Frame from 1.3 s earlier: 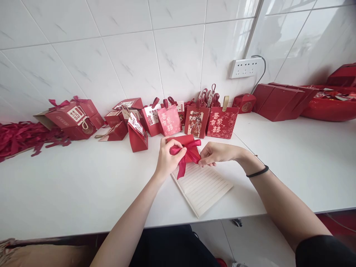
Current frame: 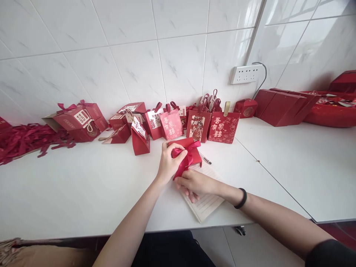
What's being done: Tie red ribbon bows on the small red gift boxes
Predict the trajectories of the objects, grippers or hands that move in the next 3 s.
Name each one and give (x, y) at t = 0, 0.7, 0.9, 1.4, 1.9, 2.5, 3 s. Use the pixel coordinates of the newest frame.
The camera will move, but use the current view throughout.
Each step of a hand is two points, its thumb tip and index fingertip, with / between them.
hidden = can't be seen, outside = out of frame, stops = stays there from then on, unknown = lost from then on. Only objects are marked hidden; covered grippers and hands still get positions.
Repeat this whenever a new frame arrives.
left hand: (184, 151)/(184, 151) (184, 150)/(183, 151) (184, 151)/(184, 151) (177, 148)/(170, 150) (171, 147)/(172, 153) (171, 145)/(171, 153) (178, 147)/(171, 145)
right hand: (176, 180)/(180, 190) (188, 202)/(196, 206) (201, 153)/(205, 157) (190, 143)/(199, 151) (193, 142)/(199, 150) (190, 158)/(193, 153) (197, 168)/(190, 154)

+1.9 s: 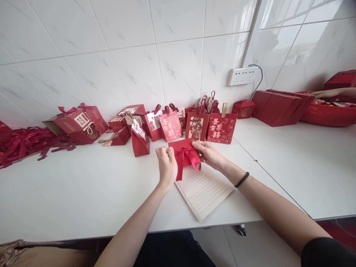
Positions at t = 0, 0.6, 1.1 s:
left hand: (170, 147)/(171, 153) (170, 145)/(171, 153) (177, 148)/(170, 145)
right hand: (192, 142)/(197, 151) (189, 158)/(192, 153) (196, 168)/(189, 154)

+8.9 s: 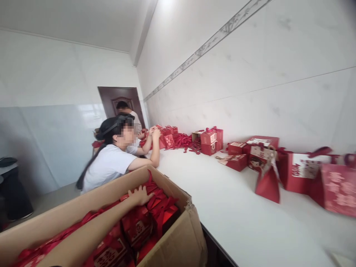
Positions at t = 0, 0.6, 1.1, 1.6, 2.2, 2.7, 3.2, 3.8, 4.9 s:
triangular red gift box with gold handle and window: hidden (271, 171) (271, 171) (275, 168) (302, 187) (302, 184) (303, 184) (305, 184) (310, 197)
left hand: (153, 192)/(146, 187) (260, 164)/(256, 162) (297, 190)/(304, 182) (271, 166)/(265, 163) (289, 173)/(282, 173) (290, 174)/(283, 172) (292, 174)/(286, 171) (293, 175)/(286, 173) (291, 178)/(292, 176)

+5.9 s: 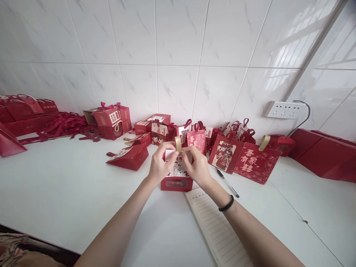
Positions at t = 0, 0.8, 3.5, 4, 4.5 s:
triangular red gift box with gold handle and window: (177, 172) (177, 172) (197, 156) stops
red gift box with bow, gold lettering and white label: (109, 120) (109, 120) (108, 120) (109, 119) (127, 127)
left hand: (176, 152)/(175, 151) (175, 153)/(180, 147) (114, 122)/(95, 116) (112, 118)/(89, 109) (122, 137)/(115, 113)

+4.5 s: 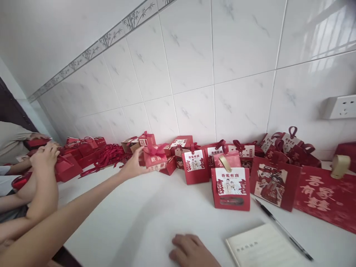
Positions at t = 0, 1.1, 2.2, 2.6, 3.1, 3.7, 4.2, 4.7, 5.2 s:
red gift box with bow, gold lettering and white label: (155, 157) hidden hidden hidden outside outside outside outside outside
left hand: (152, 169)/(145, 147) outside outside outside outside outside outside outside outside
right hand: outside/(171, 259) outside outside unknown

